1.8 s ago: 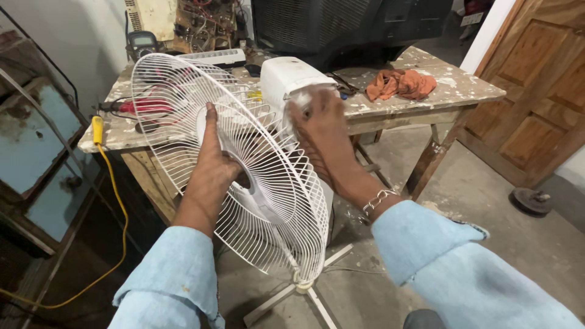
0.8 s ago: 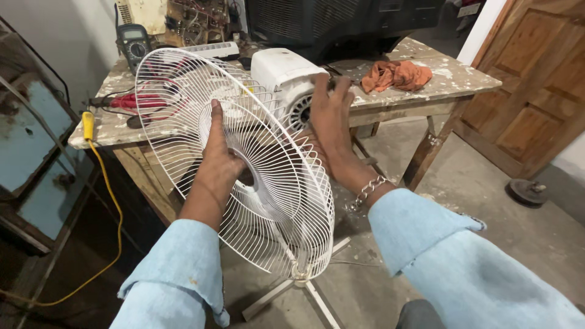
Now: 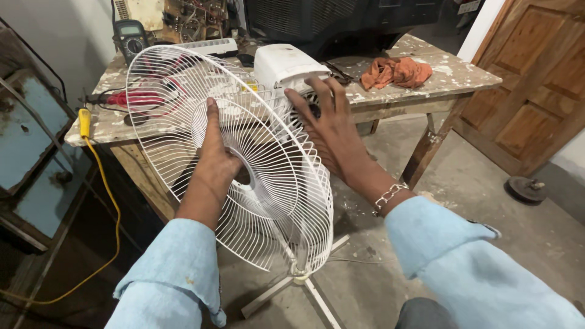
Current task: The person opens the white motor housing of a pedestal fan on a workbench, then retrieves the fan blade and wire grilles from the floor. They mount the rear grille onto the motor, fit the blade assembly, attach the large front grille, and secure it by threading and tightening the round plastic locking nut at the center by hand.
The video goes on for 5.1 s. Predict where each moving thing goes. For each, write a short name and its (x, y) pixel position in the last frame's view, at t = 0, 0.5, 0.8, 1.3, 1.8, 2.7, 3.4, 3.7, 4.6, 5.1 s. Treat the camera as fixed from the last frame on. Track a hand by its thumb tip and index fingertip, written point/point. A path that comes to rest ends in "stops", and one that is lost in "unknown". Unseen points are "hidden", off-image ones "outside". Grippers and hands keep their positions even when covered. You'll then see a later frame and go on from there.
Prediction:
white wire fan grille: (238, 166) (234, 167) (239, 166) (241, 167) (242, 167) (238, 170) (243, 169) (238, 175) (297, 113) (324, 102)
white plastic locking ring nut: (308, 103) (304, 102) (308, 104) (308, 106) (309, 105) (310, 106) (321, 111) (364, 108) (466, 113) (479, 84)
left hand: (208, 100)/(240, 109) (204, 102)/(232, 115) (210, 102)/(240, 111) (213, 102)/(240, 113) (215, 102)/(244, 111) (210, 107)/(241, 117) (213, 105)/(245, 113) (211, 119)/(204, 161) (298, 65)/(240, 115) (309, 64)/(261, 105)
right hand: (316, 119)/(296, 87) (311, 118)/(291, 84) (319, 102)/(330, 75) (321, 100)/(329, 73) (328, 103)/(332, 72) (326, 128)/(296, 100) (322, 142)/(311, 101) (366, 108)/(379, 84) (450, 113)/(455, 61) (475, 73)/(469, 49)

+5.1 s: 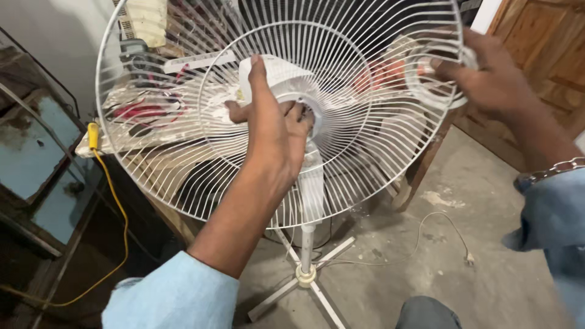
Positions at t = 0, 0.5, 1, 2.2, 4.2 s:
white wire fan grille: (285, 102) (331, 108) (300, 87) (312, 78) (347, 48)
white plastic locking ring nut: (439, 77) (475, 80) (424, 99) outside outside
left hand: (258, 66)/(227, 109) (297, 54)/(278, 85) (233, 80)/(190, 31) (180, 11)/(180, 4) outside
right hand: (433, 66)/(426, 43) (483, 64)/(472, 45) (431, 86)/(429, 65) outside outside

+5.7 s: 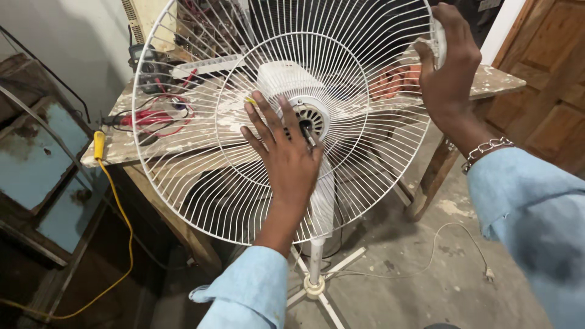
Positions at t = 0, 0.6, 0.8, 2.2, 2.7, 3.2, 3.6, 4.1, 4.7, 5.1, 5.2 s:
white wire fan grille: (294, 115) (300, 114) (301, 113) (296, 114) (302, 111) (302, 110) (301, 111) (302, 111) (301, 110) (303, 101) (301, 102)
white plastic locking ring nut: (438, 43) (390, 53) (342, 115) (349, 172) (329, 209) (326, 191) (337, 186) (341, 179) (338, 176) (380, 172) (364, 155)
left hand: (313, 136)/(280, 96) (317, 159)/(298, 99) (317, 159)/(298, 97) (321, 148)/(297, 95) (286, 139)/(301, 86) (290, 138)/(301, 89) (313, 141)/(301, 92) (300, 143)/(304, 91) (313, 149)/(306, 84) (305, 142)/(302, 78) (303, 140)/(300, 77)
right hand: (423, 43)/(435, 12) (403, 77)/(364, 65) (352, 115)/(322, 101) (312, 135)/(324, 156) (300, 151)/(308, 166) (310, 130)/(312, 154) (309, 133)/(312, 162) (306, 136)/(316, 158) (311, 124)/(319, 150) (347, 137)/(353, 125) (335, 144)/(340, 115)

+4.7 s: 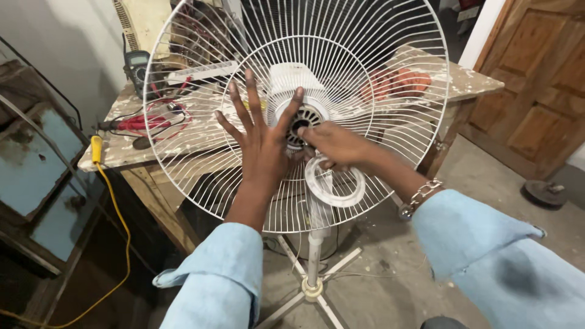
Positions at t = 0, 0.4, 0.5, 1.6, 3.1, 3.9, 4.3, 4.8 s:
white plastic locking ring nut: (335, 180) (375, 174) (359, 158) (353, 172) (301, 134) (310, 130) (307, 134) (313, 135)
left hand: (309, 154)/(301, 91) (301, 147)/(298, 85) (298, 146)/(295, 84) (309, 120)/(294, 104) (292, 152)/(291, 140) (287, 136)/(276, 121) (283, 137)/(273, 125) (289, 139)/(281, 131)
right hand: (306, 130)/(314, 155) (342, 141)/(347, 130) (331, 148)/(334, 121) (333, 137)/(321, 92) (323, 132)/(321, 108) (334, 129)/(338, 114) (331, 134)/(337, 121) (335, 137)/(341, 131)

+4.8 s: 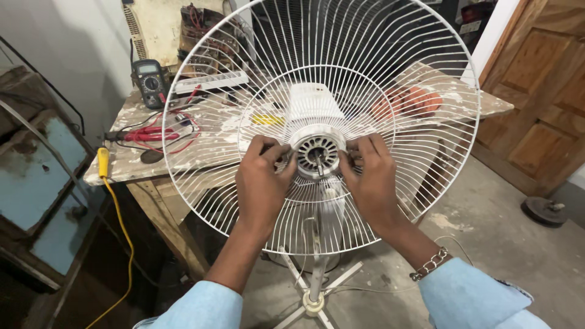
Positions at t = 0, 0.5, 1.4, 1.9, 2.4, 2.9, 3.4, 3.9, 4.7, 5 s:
white wire fan grille: (318, 137) (316, 135) (312, 136) (310, 133) stops
white plastic locking ring nut: (318, 152) (317, 152) (321, 147) (313, 146) (312, 145) stops
left hand: (294, 155)/(286, 146) (295, 160)/(289, 146) (330, 180)/(325, 120) (335, 178)/(329, 119) (337, 173)/(328, 118) (310, 154)/(325, 118) (299, 146)/(313, 115) (318, 147)/(287, 121) (308, 168)/(304, 118) (304, 162)/(301, 119)
right hand: (340, 154)/(347, 148) (342, 156)/(347, 147) (355, 139)/(366, 121) unknown

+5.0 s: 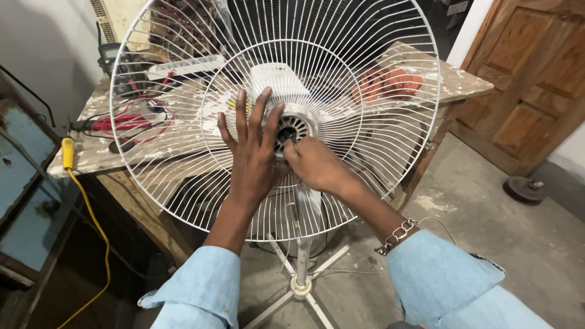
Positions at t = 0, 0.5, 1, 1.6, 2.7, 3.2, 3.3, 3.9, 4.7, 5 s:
white wire fan grille: (285, 119) (287, 118) (285, 122) (278, 121) (288, 125) (293, 114) (296, 113) (301, 113) (293, 110) (294, 111)
white plastic locking ring nut: (292, 129) (295, 129) (294, 132) (290, 131) (290, 139) (239, 194) (227, 196) (190, 178) (214, 205) (197, 192)
left hand: (288, 148)/(282, 104) (296, 154)/(284, 105) (291, 146)/(284, 107) (293, 145)/(269, 108) (313, 160)/(264, 108) (261, 188)/(221, 168) (258, 187)/(211, 175) (223, 179)/(173, 154) (243, 203)/(197, 182) (229, 189)/(180, 168)
right hand: (286, 144)/(299, 165) (291, 152)/(305, 166) (287, 148)/(292, 164) (283, 153)/(295, 166) (323, 160)/(324, 137) (316, 165)/(328, 143) (327, 158)/(345, 131) (425, 129)/(463, 104) (433, 69)/(460, 39) (423, 93)/(457, 63)

